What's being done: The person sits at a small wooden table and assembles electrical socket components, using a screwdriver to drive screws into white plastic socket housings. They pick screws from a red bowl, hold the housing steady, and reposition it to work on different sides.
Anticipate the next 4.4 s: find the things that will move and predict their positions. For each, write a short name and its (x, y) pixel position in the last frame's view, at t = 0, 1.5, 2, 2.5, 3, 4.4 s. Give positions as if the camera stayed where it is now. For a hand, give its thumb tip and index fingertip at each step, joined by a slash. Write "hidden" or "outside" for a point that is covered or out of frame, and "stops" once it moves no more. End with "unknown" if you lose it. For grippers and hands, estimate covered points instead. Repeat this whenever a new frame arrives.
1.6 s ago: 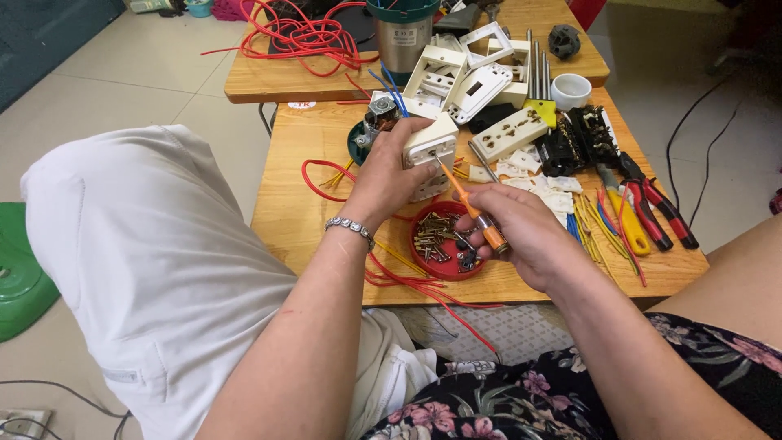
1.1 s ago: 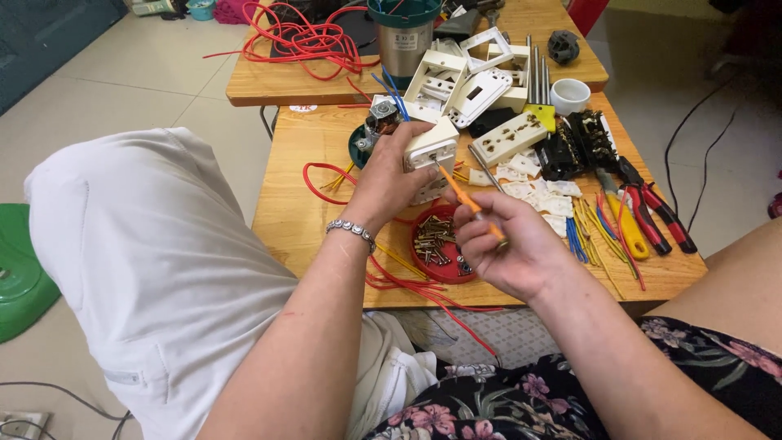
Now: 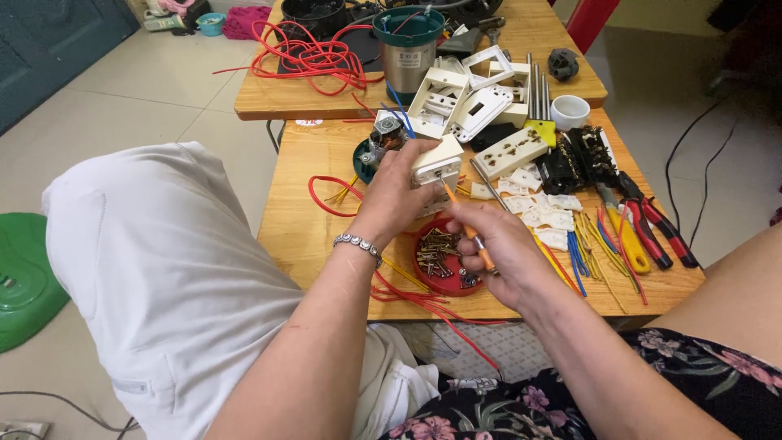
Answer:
white plastic socket housing with wires: (436, 167) (440, 167) (443, 169) (449, 169) (453, 167) (440, 164)
orange screwdriver: (468, 227) (471, 234) (474, 236) (491, 235) (487, 226) (486, 236)
left hand: (440, 191)/(437, 144) (440, 195)/(440, 148) (436, 197)/(443, 151) (442, 201)/(449, 155) (448, 198)/(451, 155) (448, 187)/(435, 150)
right hand: (455, 203)/(453, 211) (452, 200)/(451, 205) (457, 198)/(448, 207) (461, 198)/(462, 202) (465, 203)/(468, 201) (497, 189)/(488, 193)

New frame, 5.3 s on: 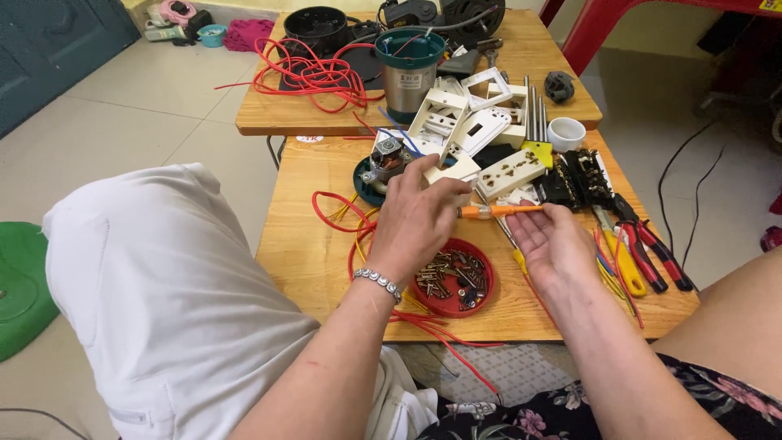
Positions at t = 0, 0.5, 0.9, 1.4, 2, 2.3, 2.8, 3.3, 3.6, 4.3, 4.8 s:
white plastic socket housing with wires: (453, 175) (454, 177) (455, 187) (448, 196) (453, 197) (451, 197) (452, 197) (455, 198) (456, 197) stops
orange screwdriver: (503, 210) (512, 208) (531, 211) (486, 235) (483, 249) (482, 251) (485, 254) (485, 250) (489, 255) (486, 243) (486, 241)
left hand: (447, 199)/(466, 192) (476, 209)/(464, 201) (449, 200)/(455, 162) (445, 211)/(440, 160) (448, 216)/(452, 169) (448, 217)/(448, 169) (451, 217)/(452, 171) (452, 220)/(456, 173) (452, 221)/(456, 175) (454, 221)/(461, 177) (454, 223)/(462, 177)
right hand: (549, 204)/(542, 204) (509, 200)/(509, 200) (505, 221)/(506, 207) (489, 248)/(478, 243) (486, 248)/(476, 238) (485, 249)/(475, 239) (487, 247)/(477, 237) (487, 251)/(480, 241) (490, 247)/(478, 239) (488, 250)/(482, 242) (491, 246)/(485, 243)

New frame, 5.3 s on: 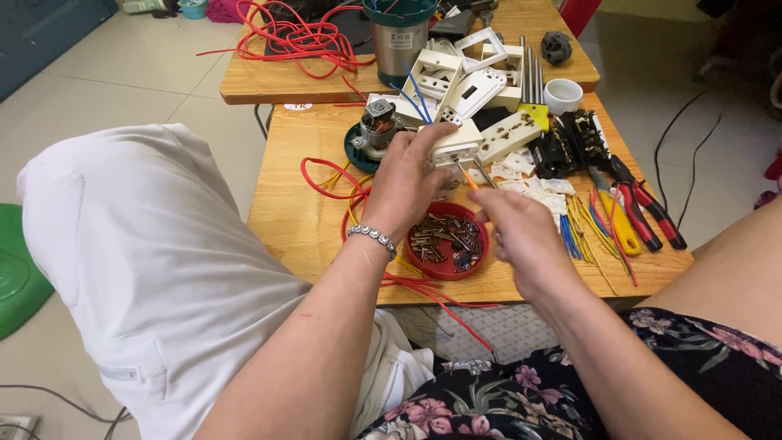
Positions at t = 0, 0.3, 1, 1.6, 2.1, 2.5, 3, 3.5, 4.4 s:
orange screwdriver: (478, 193) (482, 203) (484, 216) (481, 217) (476, 200) (479, 225) (481, 223) (487, 202) (498, 162)
left hand: (446, 176)/(455, 129) (445, 178)/(453, 130) (445, 178)/(454, 130) (447, 179)/(455, 133) (448, 180)/(458, 132) (449, 179)/(460, 132) (449, 178)/(457, 132) (446, 169)/(440, 119) (454, 180)/(449, 122)
right hand: (478, 192)/(475, 195) (470, 208)/(477, 200) (474, 198)/(469, 200) (464, 208)/(468, 204) (463, 205)/(469, 201) (463, 198)/(462, 199) (468, 190)/(462, 193) (483, 159)/(485, 159) (470, 155)/(473, 169)

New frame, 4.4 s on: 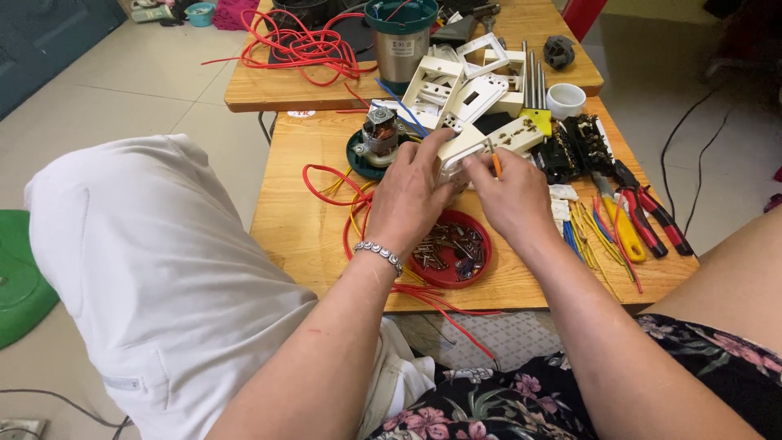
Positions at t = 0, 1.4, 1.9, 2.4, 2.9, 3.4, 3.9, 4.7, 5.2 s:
white plastic socket housing with wires: (459, 153) (462, 152) (461, 153) (464, 151) (466, 152) (467, 151) (468, 150) (449, 152) (435, 157)
orange screwdriver: (499, 171) (498, 165) (499, 166) (501, 170) (499, 169) (509, 172) (506, 168) (502, 203) (484, 211)
left hand: (454, 189)/(449, 132) (457, 187)/(446, 124) (456, 187)/(447, 126) (455, 187)/(448, 125) (454, 188)/(454, 125) (453, 186)/(452, 122) (454, 189)/(450, 124) (455, 172)/(428, 116) (441, 168)/(413, 116)
right hand: (471, 164)/(474, 178) (468, 171)/(477, 170) (468, 169)/(483, 173) (473, 171)/(478, 179) (479, 168)/(482, 188) (477, 166)/(479, 186) (469, 176)/(478, 180) (461, 175)/(469, 192) (489, 176)/(479, 178)

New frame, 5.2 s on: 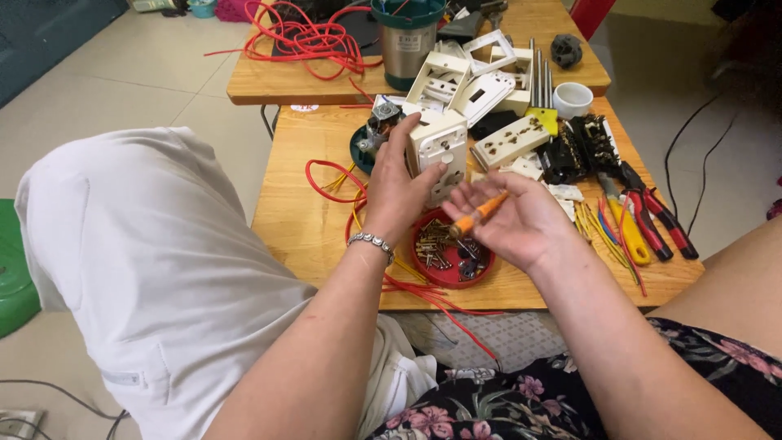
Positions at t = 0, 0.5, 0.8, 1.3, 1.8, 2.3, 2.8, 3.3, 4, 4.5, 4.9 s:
orange screwdriver: (486, 209) (463, 218) (462, 187) (471, 196) (478, 190) (478, 187) (479, 190) (470, 186) (470, 188) (483, 208) (484, 206)
right hand: (492, 174)/(482, 176) (447, 198)/(449, 189) (463, 187)/(458, 180) (468, 188)/(458, 182) (472, 196)/(473, 180) (472, 199)/(470, 175) (469, 198)/(468, 176) (475, 193)/(469, 180) (471, 200)/(467, 183) (478, 189)/(470, 184) (481, 189)/(474, 190)

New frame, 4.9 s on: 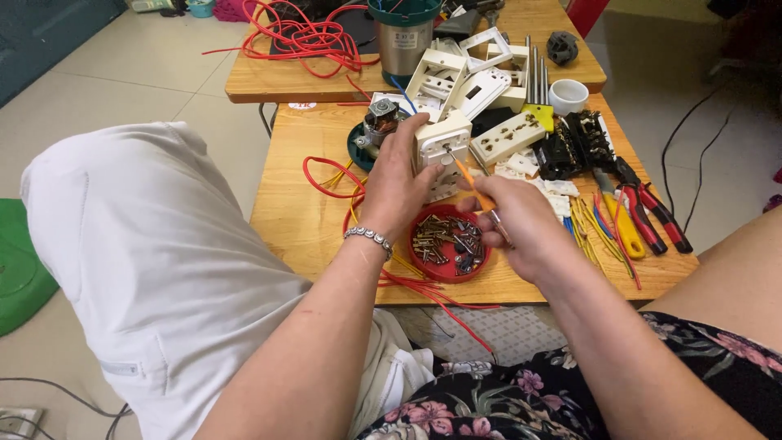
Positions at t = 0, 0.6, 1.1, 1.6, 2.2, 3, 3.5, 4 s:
right hand: (477, 181)/(471, 182) (459, 188)/(465, 183) (463, 182)/(452, 185) (468, 172)/(453, 177) (476, 186)/(470, 165) (479, 178)/(470, 164) (480, 176)/(470, 164) (471, 187)/(474, 168)

